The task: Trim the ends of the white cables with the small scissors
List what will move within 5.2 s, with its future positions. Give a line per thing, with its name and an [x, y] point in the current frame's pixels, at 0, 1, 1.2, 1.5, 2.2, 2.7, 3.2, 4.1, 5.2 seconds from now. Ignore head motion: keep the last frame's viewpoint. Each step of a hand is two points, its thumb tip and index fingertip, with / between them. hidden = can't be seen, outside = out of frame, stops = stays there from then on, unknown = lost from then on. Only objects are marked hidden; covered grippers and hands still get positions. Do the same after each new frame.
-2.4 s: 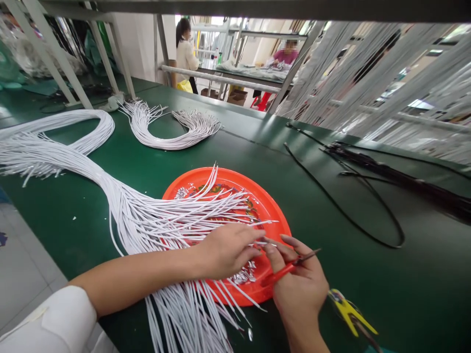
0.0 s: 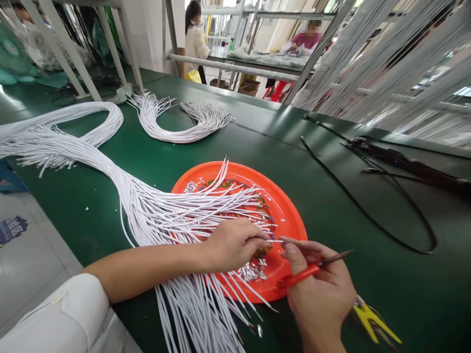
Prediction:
small red-handled scissors: [313, 268] [307, 265] [307, 266] [304, 265] [279, 266] [270, 266] stops
right hand: [286, 244]/[297, 243] [283, 243]/[293, 243] [282, 243]/[293, 244] [280, 243]/[292, 246] [260, 247]/[265, 248] [256, 249]/[258, 252] [258, 250]/[260, 255] [258, 252]/[255, 246] [258, 250]/[257, 247]

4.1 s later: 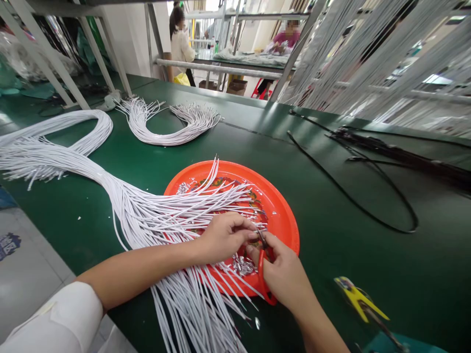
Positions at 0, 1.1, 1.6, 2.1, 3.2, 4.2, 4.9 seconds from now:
small red-handled scissors: [263, 259] [263, 258] [288, 255] [282, 257] [284, 256] [290, 253] [280, 252]
left hand: [255, 236]/[258, 238] [253, 233]/[255, 234] [254, 237]/[256, 238] [258, 239]/[255, 241] [260, 241]/[257, 250] [252, 238]/[255, 239] [253, 240]/[258, 246]
right hand: [250, 246]/[247, 241] [250, 245]/[249, 242] [265, 237]/[275, 235] [263, 241]/[274, 247] [270, 245]/[268, 244] [265, 235]/[275, 234] [262, 237]/[268, 235]

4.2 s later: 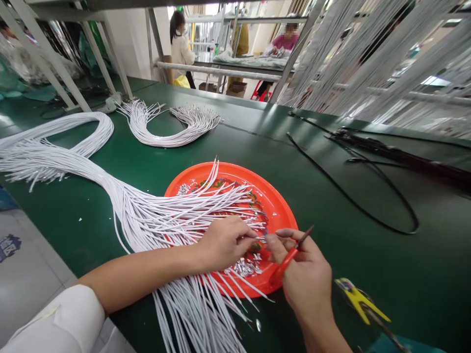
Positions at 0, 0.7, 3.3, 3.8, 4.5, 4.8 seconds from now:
small red-handled scissors: [291, 254] [281, 253] [293, 255] [289, 252] [287, 255] [293, 253]
left hand: [253, 240]/[256, 240] [254, 241]/[259, 247] [260, 248]/[265, 255] [251, 240]/[257, 247] [254, 244]/[259, 252] [252, 239]/[256, 245]

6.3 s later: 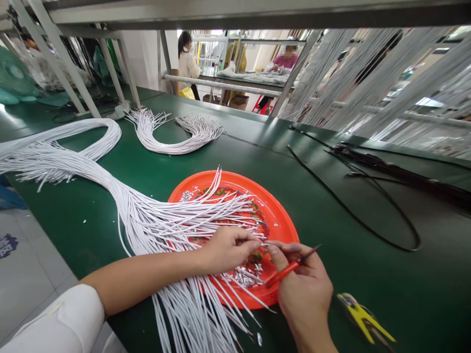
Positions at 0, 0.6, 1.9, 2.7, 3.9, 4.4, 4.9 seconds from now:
small red-handled scissors: [293, 265] [290, 266] [304, 264] [291, 264] [301, 256] stops
thin white cable: [259, 245] [259, 246] [262, 246] [262, 254] [256, 242] hidden hidden
left hand: [258, 246]/[262, 254] [261, 248]/[259, 252] [256, 246]/[262, 246] [256, 250]/[266, 254] [255, 240]/[257, 240] [252, 301]/[255, 308] [268, 301]/[264, 295]
right hand: [271, 246]/[283, 249] [268, 246]/[280, 253] [277, 244]/[289, 247] [268, 250]/[275, 247] [284, 242]/[292, 238] stops

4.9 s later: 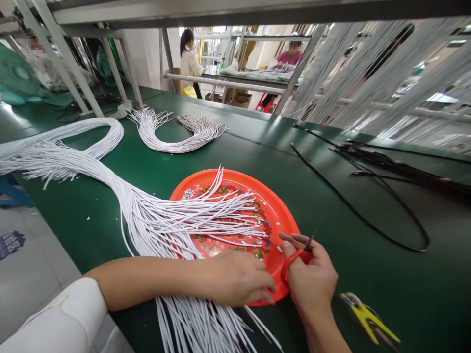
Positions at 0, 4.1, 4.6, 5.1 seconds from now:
small red-handled scissors: [300, 253] [301, 264] [291, 260] [292, 262]
left hand: [269, 298]/[265, 292] [255, 243]/[260, 251] [255, 247]/[258, 252] [256, 245]/[256, 253]
right hand: [283, 239]/[291, 237] [281, 246]/[293, 245] [267, 244]/[278, 245] [268, 244]/[281, 243]

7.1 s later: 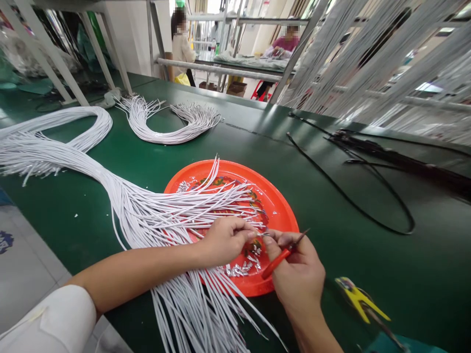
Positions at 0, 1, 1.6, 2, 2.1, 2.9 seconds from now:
small red-handled scissors: [286, 253] [283, 251] [266, 260] [262, 259] [261, 259] [291, 252]
left hand: [253, 234]/[255, 241] [253, 239]/[255, 242] [254, 229]/[256, 230] [260, 236]/[259, 236] stops
right hand: [264, 238]/[278, 246] [259, 238]/[276, 242] [245, 245]/[250, 246] [246, 245]/[247, 242] [250, 243]/[248, 242] [266, 235]/[279, 233]

